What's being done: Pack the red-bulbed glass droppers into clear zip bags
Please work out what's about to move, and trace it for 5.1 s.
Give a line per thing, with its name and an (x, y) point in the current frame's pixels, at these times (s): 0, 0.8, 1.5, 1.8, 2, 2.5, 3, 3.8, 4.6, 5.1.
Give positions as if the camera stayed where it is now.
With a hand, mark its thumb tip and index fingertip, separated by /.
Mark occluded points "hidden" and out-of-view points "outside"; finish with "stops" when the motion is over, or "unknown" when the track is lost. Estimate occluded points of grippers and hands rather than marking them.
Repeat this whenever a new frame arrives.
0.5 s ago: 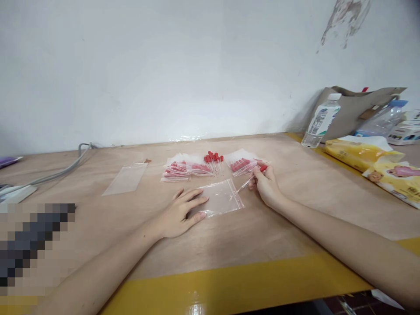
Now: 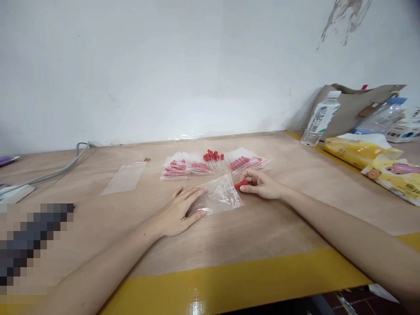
red-bulbed glass dropper: (233, 188) (223, 191) (225, 200) (222, 202) (222, 198) (222, 194) (218, 201) stops
red-bulbed glass dropper: hidden hidden hidden hidden hidden hidden hidden (223, 163) (223, 162) (234, 154)
left hand: (204, 211)/(208, 190) (204, 211)/(210, 192) (205, 212)/(209, 189) (204, 212)/(208, 191) (205, 212)/(208, 192) (204, 212)/(208, 192) (204, 211)/(209, 193) (204, 210)/(208, 192) (202, 207)/(209, 201) (203, 208)/(211, 198)
right hand: (241, 189)/(243, 183) (233, 193)/(235, 189) (236, 198)/(233, 197) (238, 198)/(232, 200) (234, 190)/(235, 196) (234, 186)/(235, 190) (234, 187)/(241, 197) (232, 188)/(237, 191) (223, 159)/(226, 159) (233, 150)/(235, 150)

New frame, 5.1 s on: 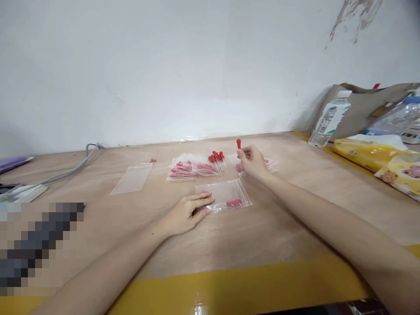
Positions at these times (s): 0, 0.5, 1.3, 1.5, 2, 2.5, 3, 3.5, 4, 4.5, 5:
red-bulbed glass dropper: (240, 155) (259, 174) (240, 191) (231, 197) (226, 200) stops
red-bulbed glass dropper: hidden hidden hidden hidden hidden (231, 160) (237, 159) (249, 174) (239, 191) (228, 193) (223, 196)
right hand: (239, 151)/(240, 151) (255, 168)/(262, 161) (246, 194)/(247, 189) (242, 196)/(245, 187) (244, 190)/(245, 185) (226, 159)/(227, 152) (235, 159)/(238, 145) (247, 172)/(258, 166) (245, 193)/(247, 188) (239, 192)/(240, 191) (240, 184)/(239, 182)

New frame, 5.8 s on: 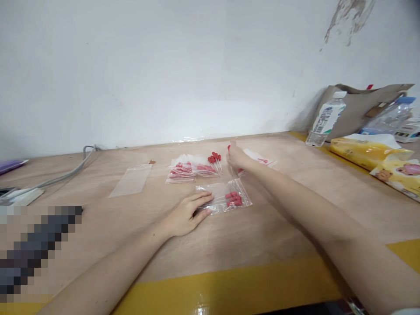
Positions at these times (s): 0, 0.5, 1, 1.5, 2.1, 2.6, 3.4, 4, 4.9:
red-bulbed glass dropper: (230, 157) (256, 169) (252, 175) (237, 188) (224, 190) (220, 193) stops
red-bulbed glass dropper: hidden hidden hidden hidden hidden hidden hidden (255, 172) (227, 189)
right hand: (228, 157)/(230, 145) (256, 166)/(261, 157) (252, 173)/(255, 165) (244, 186)/(239, 186) (237, 185)/(237, 186) (235, 169)/(233, 168) unknown

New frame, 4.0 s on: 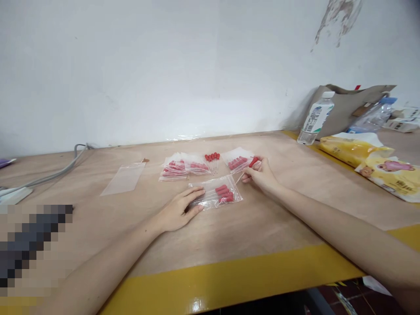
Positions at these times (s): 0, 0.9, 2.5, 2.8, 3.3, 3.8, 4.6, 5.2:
clear zip bag: (215, 192) (215, 195) (234, 157) (239, 160) stops
clear zip bag: (123, 179) (123, 179) (123, 179) (124, 179) (162, 157) (219, 192) (210, 190) (211, 190)
red-bulbed glass dropper: (247, 170) (220, 187) hidden hidden hidden hidden hidden hidden
red-bulbed glass dropper: hidden hidden hidden hidden hidden hidden (224, 152) (249, 171)
left hand: (201, 206)/(207, 191) (200, 207)/(207, 190) (150, 173)/(146, 169) (139, 179)/(135, 183) (152, 169)/(155, 162) (206, 212)/(211, 196) (201, 204)/(205, 194) (201, 204)/(205, 194)
right hand: (243, 170)/(253, 157) (230, 185)/(228, 184) (238, 152)/(243, 143) (233, 161)/(235, 158) (229, 166)/(231, 162) (230, 157)/(231, 161) (224, 150)/(224, 153) (245, 169)/(255, 157)

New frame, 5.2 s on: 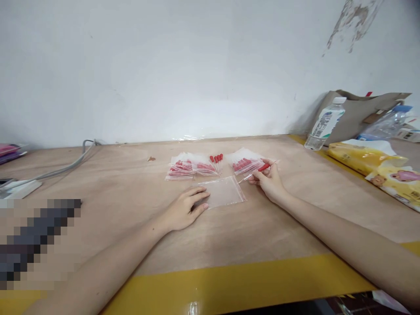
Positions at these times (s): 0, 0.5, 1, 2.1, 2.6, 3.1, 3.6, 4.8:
red-bulbed glass dropper: (256, 173) (236, 185) (226, 195) (225, 199) stops
red-bulbed glass dropper: hidden hidden hidden hidden hidden hidden (219, 163) (242, 188)
right hand: (253, 171)/(262, 160) (245, 182)/(241, 178) (238, 195)/(236, 195) (239, 194)/(244, 201) (241, 194)/(243, 193) (232, 166)/(230, 167) (215, 162)/(216, 162) (249, 189)/(252, 185)

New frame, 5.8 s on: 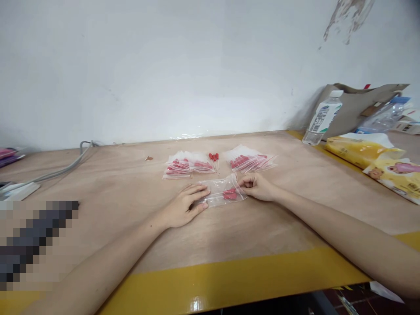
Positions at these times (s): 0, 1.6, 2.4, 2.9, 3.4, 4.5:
red-bulbed glass dropper: hidden hidden (242, 178) (227, 189) (221, 192) (221, 192)

